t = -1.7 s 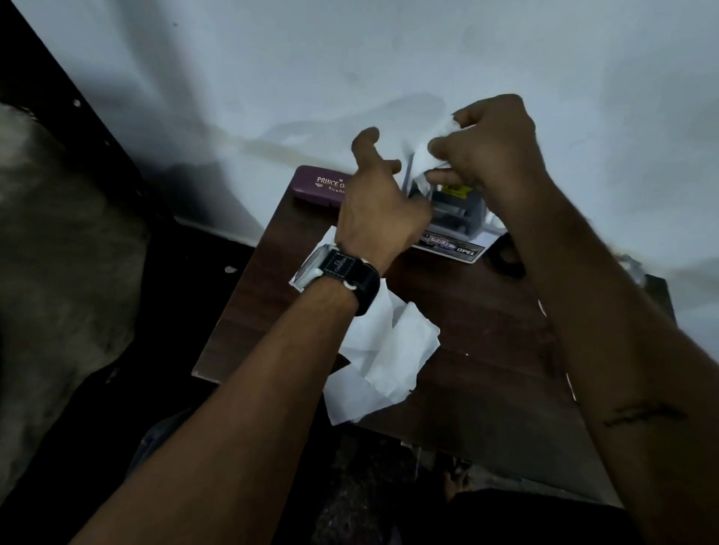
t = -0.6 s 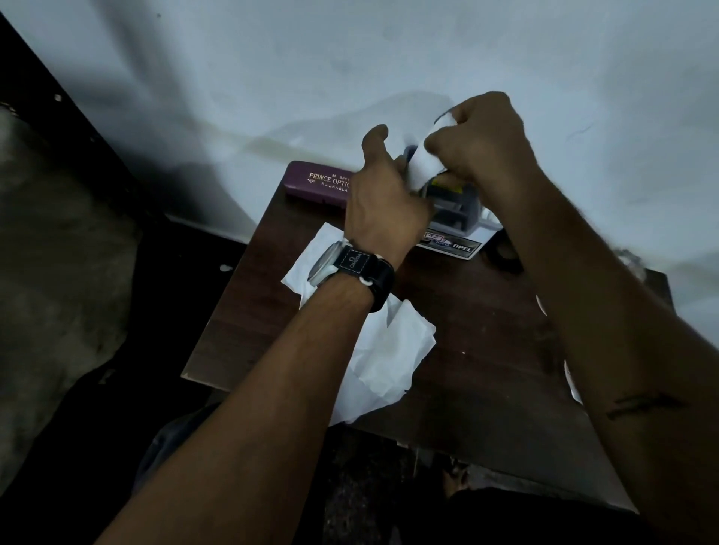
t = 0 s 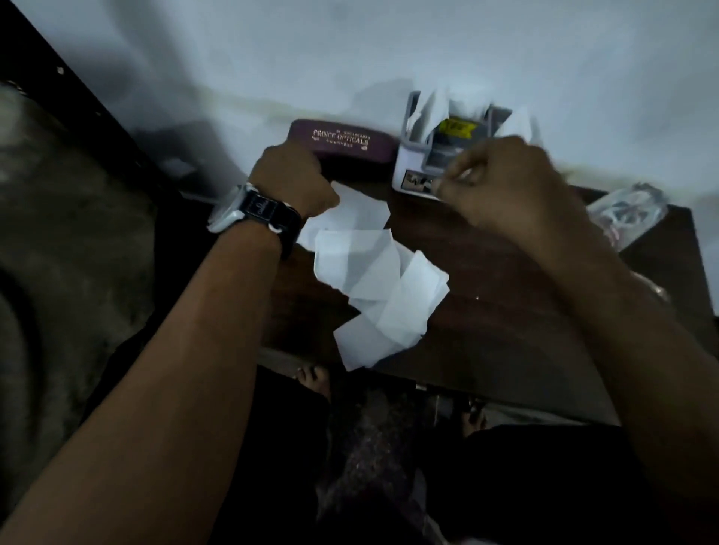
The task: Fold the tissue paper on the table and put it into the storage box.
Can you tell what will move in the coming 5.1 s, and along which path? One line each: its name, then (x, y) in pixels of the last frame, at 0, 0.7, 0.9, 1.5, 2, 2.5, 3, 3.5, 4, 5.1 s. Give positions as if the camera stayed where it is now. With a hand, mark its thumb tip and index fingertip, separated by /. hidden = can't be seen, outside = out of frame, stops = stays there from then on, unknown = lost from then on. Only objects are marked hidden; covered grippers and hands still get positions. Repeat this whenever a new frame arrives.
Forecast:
white tissue stack: (351, 238) (388, 248) (413, 238) (478, 188) (490, 202) (489, 225) (434, 177) (408, 197) (452, 187) (475, 187)
white tissue sheet: (416, 297) (416, 297) (416, 297) (416, 297) (416, 297) (416, 297) (416, 297) (492, 252) (490, 177) hidden
left hand: (331, 193)/(316, 171) (378, 251)/(365, 214) (405, 233)/(408, 212) (459, 138)/(463, 143) (480, 177)/(487, 168) (521, 187)/(512, 173) (444, 171)/(428, 143) (420, 182)/(413, 161) (459, 199)/(469, 162) (486, 169)/(482, 151)
right hand: (439, 179)/(447, 175) (471, 275)/(475, 254) (470, 247)/(491, 213) (506, 197)/(495, 184) (531, 195)/(536, 153) (513, 212)/(522, 172) (499, 233)/(516, 207) (487, 230)/(493, 208) (506, 185)/(508, 146) (522, 148)/(542, 121)

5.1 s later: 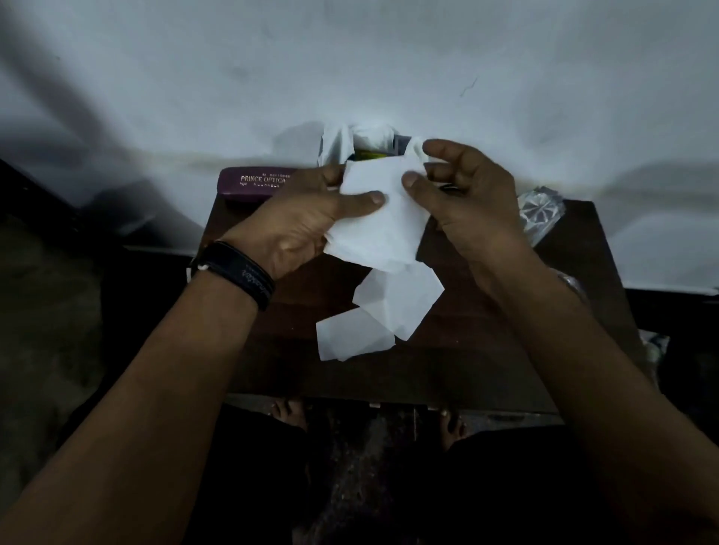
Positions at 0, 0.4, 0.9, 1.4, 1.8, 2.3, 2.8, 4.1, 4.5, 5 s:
white tissue stack: (380, 214) (323, 233) (342, 226) (397, 214) (405, 211) (332, 213) (342, 211) (387, 178) (391, 178) (392, 200)
white tissue sheet: (399, 298) (392, 295) (399, 233) (406, 210) hidden hidden hidden hidden hidden hidden
white tissue sheet: (354, 335) (354, 335) (354, 335) (354, 335) (354, 335) (354, 335) (345, 326) (405, 177) (437, 172) (445, 199)
left hand: (382, 197)/(383, 180) (326, 218)/(323, 197) (360, 212)/(360, 193) (382, 231)/(396, 189) (389, 216)/(407, 186) (333, 200)/(330, 180) (341, 198)/(339, 181) (370, 151)/(380, 147) (375, 151)/(387, 150) (388, 186)/(392, 169)
right hand: (408, 176)/(425, 150) (400, 302)/(421, 277) (414, 232)/(400, 195) (402, 189)/(425, 146) (408, 188)/(433, 146) (393, 267)/(389, 242) (372, 321)/(366, 315) (428, 169)/(425, 169) (441, 169)/(441, 166) (445, 189)/(432, 170)

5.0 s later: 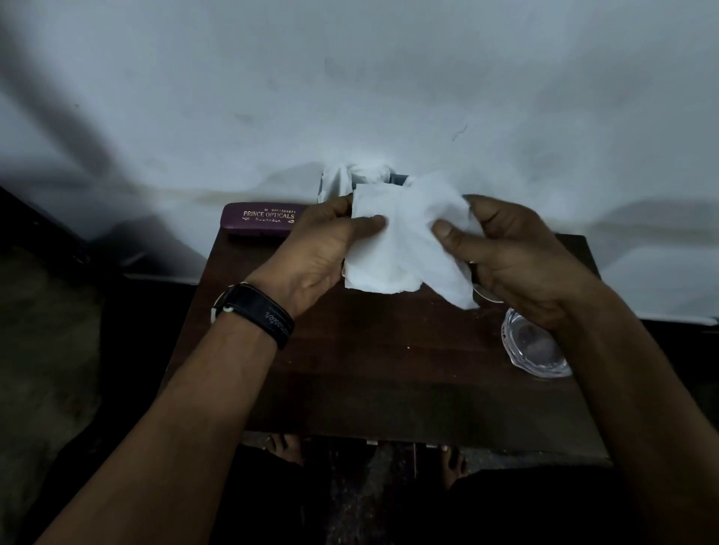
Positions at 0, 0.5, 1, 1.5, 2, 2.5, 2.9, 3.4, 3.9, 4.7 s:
white tissue stack: (388, 238) (407, 245) (407, 237) (409, 247) (405, 249) (400, 209) (368, 197) (358, 210) (354, 209) (361, 212)
left hand: (384, 224)/(388, 208) (407, 242)/(401, 216) (396, 236)/(393, 208) (372, 248)/(391, 228) (392, 247)/(385, 218) (348, 257)/(338, 229) (322, 274)/(310, 248) (329, 267)/(311, 246) (330, 270)/(312, 247) (334, 269)/(315, 250)
right hand: (438, 229)/(426, 212) (412, 228)/(427, 193) (430, 235)/(423, 222) (443, 242)/(429, 228) (444, 247)/(424, 222) (413, 207)/(424, 177) (373, 188)/(353, 161) (362, 201)/(318, 152) (364, 200)/(324, 156) (375, 213)/(356, 163)

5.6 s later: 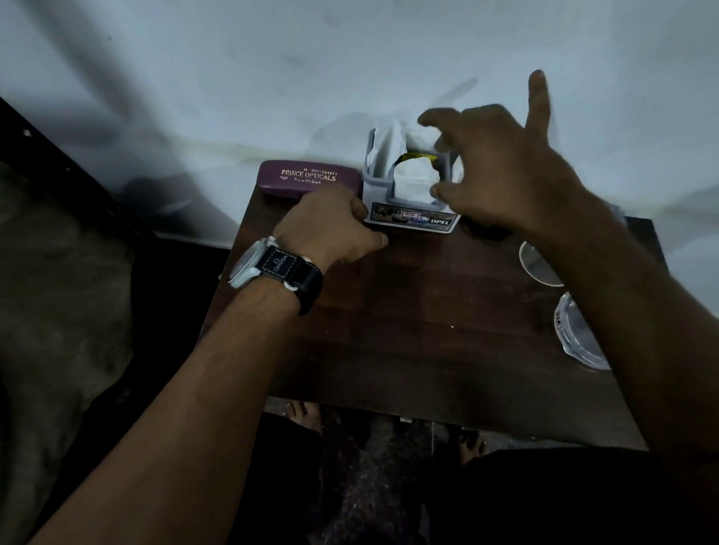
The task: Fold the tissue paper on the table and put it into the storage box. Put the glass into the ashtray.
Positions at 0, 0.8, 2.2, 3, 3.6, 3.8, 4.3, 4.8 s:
clear drinking glass: (546, 261) (546, 261) (633, 199) outside (691, 184) (645, 182) (618, 187) (621, 190)
clear glass ashtray: (584, 331) (584, 331) (595, 327) (594, 230) (586, 226) stops
left hand: (391, 235)/(370, 217) (543, 256)/(528, 229) (578, 311)/(552, 298) (563, 234)/(556, 208) (586, 157)/(580, 149) (583, 200)/(558, 196) (535, 225)/(520, 218) (531, 219)/(514, 210)
right hand: (441, 185)/(429, 120) (616, 247)/(621, 201) (641, 246)/(684, 163) outside (686, 197)/outside (642, 191)/(714, 155) (606, 185)/(670, 166) (605, 190)/(674, 170)

